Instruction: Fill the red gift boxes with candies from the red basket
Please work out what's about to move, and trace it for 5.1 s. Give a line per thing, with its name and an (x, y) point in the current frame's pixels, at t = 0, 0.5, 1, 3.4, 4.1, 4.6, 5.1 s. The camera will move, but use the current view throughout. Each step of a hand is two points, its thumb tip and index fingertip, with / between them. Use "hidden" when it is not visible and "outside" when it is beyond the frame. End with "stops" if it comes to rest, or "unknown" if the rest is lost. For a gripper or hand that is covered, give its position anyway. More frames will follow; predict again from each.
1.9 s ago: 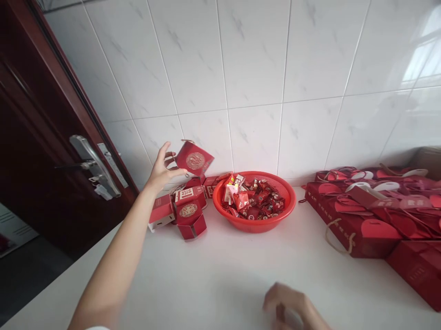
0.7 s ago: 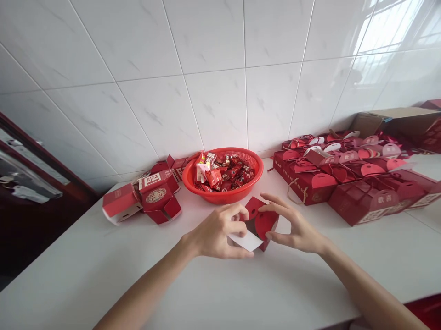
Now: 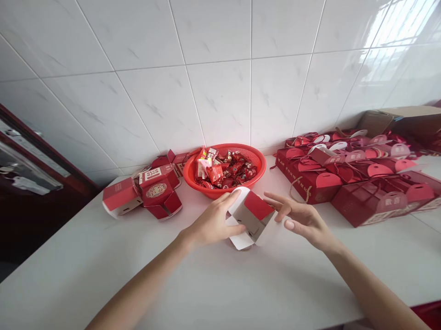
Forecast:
right hand: (278, 224)/(278, 226) (273, 228)/(257, 227) (271, 220)/(264, 193) (240, 159)/(238, 158) stops

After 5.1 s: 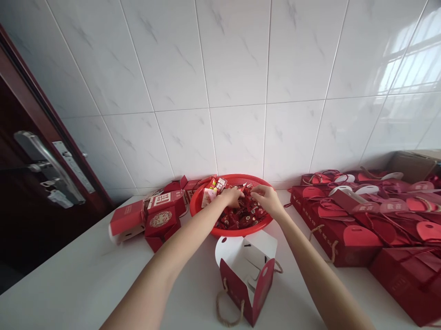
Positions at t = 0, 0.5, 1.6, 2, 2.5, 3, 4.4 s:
pink and red candy packet: hidden hidden (236, 189) (236, 186) (249, 186) (257, 184) (258, 184)
red candy packet with gold print: hidden hidden (251, 193) (248, 209) stops
left hand: (236, 207)/(243, 203) (237, 206)/(242, 205) (244, 181)/(241, 176) (239, 173)/(236, 171) (245, 178)/(246, 179) (242, 185)/(242, 184) (233, 218)/(234, 208)
right hand: (253, 194)/(251, 195) (253, 195)/(250, 196) (253, 192)/(256, 182) (250, 197)/(247, 192) (251, 190)/(254, 191) (255, 189)/(256, 187) (257, 190)/(258, 188)

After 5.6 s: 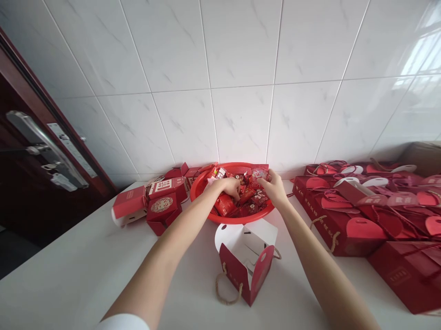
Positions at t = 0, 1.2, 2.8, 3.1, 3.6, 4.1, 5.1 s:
left hand: (239, 196)/(238, 193) (240, 168)/(241, 172) (246, 195)/(248, 194) (249, 202)/(246, 197) (250, 202)/(247, 204) (255, 199)/(254, 203) (241, 176)/(236, 180)

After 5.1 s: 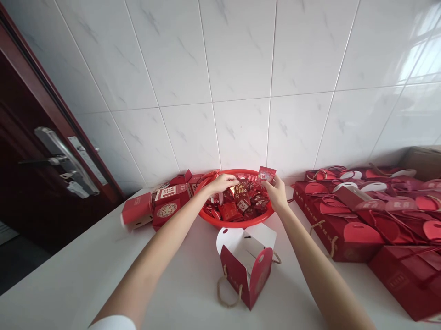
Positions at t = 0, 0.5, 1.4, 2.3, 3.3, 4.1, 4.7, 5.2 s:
red candy packet with gold print: (229, 211) (229, 211) (229, 211) (235, 212) (247, 212) (251, 210) (244, 193) (244, 191)
left hand: (242, 182)/(237, 186) (230, 176)/(232, 183) (230, 181)/(234, 181) (224, 228)/(234, 205) (232, 224)/(249, 204) (237, 222)/(251, 207) (239, 202)/(245, 186) (234, 201)/(241, 181)

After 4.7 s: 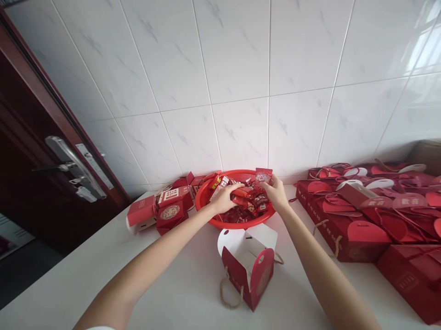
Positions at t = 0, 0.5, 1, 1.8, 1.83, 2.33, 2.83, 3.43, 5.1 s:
pink and red candy packet: (263, 175) (264, 175) (264, 175) (263, 175) (262, 175) (255, 183) (259, 177) stops
red candy packet with gold print: (241, 193) (241, 192) (242, 205) stops
small red candy with white round label: hidden hidden (234, 192) (233, 188) (234, 188) (246, 183) (252, 179) stops
left hand: (240, 203)/(247, 187) (235, 202)/(242, 181) (238, 202)/(238, 180) (238, 191)/(241, 183) (238, 190)/(241, 182) (247, 186)/(247, 174) (223, 199)/(234, 197) (223, 202)/(229, 204) (233, 211)/(229, 207)
right hand: (260, 183)/(261, 179) (261, 183)/(260, 178) (261, 183)/(261, 179) (259, 181)/(260, 178) (259, 181)/(259, 178) (244, 189)/(247, 182) (250, 183)/(253, 179) stops

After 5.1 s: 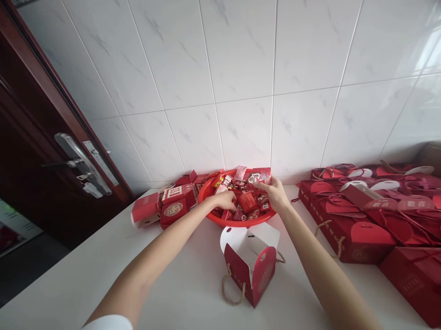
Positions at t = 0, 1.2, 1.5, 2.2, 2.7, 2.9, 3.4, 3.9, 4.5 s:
left hand: (235, 210)/(231, 205) (222, 216)/(225, 213) unknown

